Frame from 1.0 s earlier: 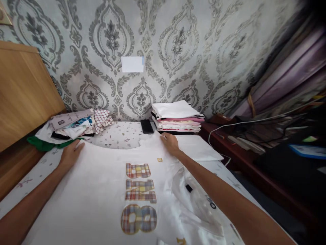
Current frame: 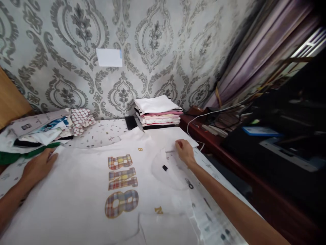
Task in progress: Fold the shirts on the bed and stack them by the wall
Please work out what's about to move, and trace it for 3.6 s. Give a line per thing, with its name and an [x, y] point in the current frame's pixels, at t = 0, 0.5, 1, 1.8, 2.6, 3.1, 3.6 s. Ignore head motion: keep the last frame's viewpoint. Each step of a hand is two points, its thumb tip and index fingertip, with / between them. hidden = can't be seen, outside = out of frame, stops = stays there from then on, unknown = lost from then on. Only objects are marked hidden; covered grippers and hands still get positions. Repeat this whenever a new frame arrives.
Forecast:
folded plain white shirt: [172, 137] [171, 138] [189, 130] [182, 134] [158, 100] stops
right hand: [175, 143]/[174, 142] [185, 136]/[184, 138] unknown

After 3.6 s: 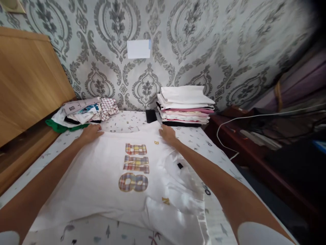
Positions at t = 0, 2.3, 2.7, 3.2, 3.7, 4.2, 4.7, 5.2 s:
white T-shirt with plaid letters: [125, 169] [124, 165] [125, 162] [123, 159] [127, 168] [129, 164] [128, 161] [126, 163]
left hand: [103, 132]/[101, 132] [86, 211]/[88, 206] [160, 195]/[163, 173] [192, 212]/[193, 190] [155, 161]/[154, 147] [98, 134]/[99, 129] [96, 166]/[102, 155] [117, 139]/[120, 134]
right hand: [161, 130]/[161, 129] [172, 207]/[163, 194] [187, 201]/[184, 183] [202, 195]/[196, 183] [154, 151]/[152, 143] [159, 139]/[159, 134] [155, 168]/[152, 157] [120, 143]/[118, 140]

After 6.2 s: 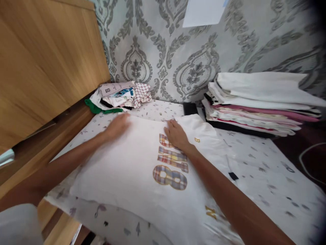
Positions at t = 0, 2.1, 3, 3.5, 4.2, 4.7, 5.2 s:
white T-shirt with plaid letters: [158, 160] [156, 159] [157, 159] [159, 159] [159, 167] stops
left hand: [129, 125]/[130, 118] [86, 176]/[81, 184] [151, 123]/[147, 121] [127, 116]/[126, 117] [119, 126]/[119, 128] [115, 129]/[116, 130] [115, 133]/[116, 132]
right hand: [164, 128]/[166, 122] [201, 225]/[185, 211] [207, 116]/[204, 119] [208, 120]/[214, 118] [226, 158]/[225, 154] [235, 169]/[230, 166] [231, 177]/[227, 175]

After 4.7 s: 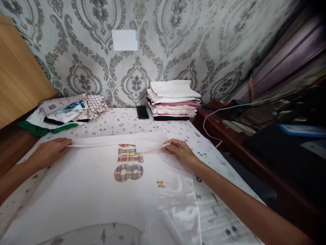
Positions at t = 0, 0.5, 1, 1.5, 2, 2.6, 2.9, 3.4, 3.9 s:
left hand: [68, 145]/[71, 145] [69, 148]/[72, 148] [79, 142]/[77, 145] [76, 141]/[76, 142] [87, 143]/[85, 134] [93, 151]/[93, 147] [118, 154]/[121, 149] [134, 152]/[136, 144] [90, 144]/[89, 136]
right hand: [165, 145]/[165, 144] [164, 151]/[165, 151] [162, 130]/[160, 131] [160, 132]/[159, 132] [148, 138]/[148, 131] [152, 154]/[149, 155] [153, 146]/[150, 146] [150, 147]/[149, 146] [150, 139]/[152, 132]

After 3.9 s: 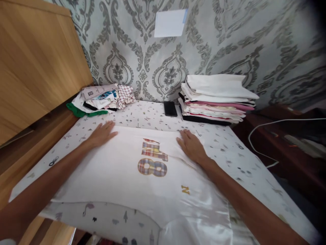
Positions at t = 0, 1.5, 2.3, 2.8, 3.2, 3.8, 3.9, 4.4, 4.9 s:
left hand: [118, 133]/[116, 124] [100, 133]/[104, 133] [118, 130]/[119, 125] [124, 135]/[123, 125] [145, 144]/[146, 135] [143, 139]/[146, 141] [147, 141]/[150, 141] [170, 156]/[171, 159] [144, 135]/[144, 127]
right hand: [177, 139]/[180, 132] [196, 156]/[186, 150] [186, 140]/[184, 132] [182, 140]/[184, 132] [162, 159]/[162, 146] [177, 152]/[173, 151] [184, 147]/[180, 147] [197, 141]/[198, 144] [170, 142]/[170, 134]

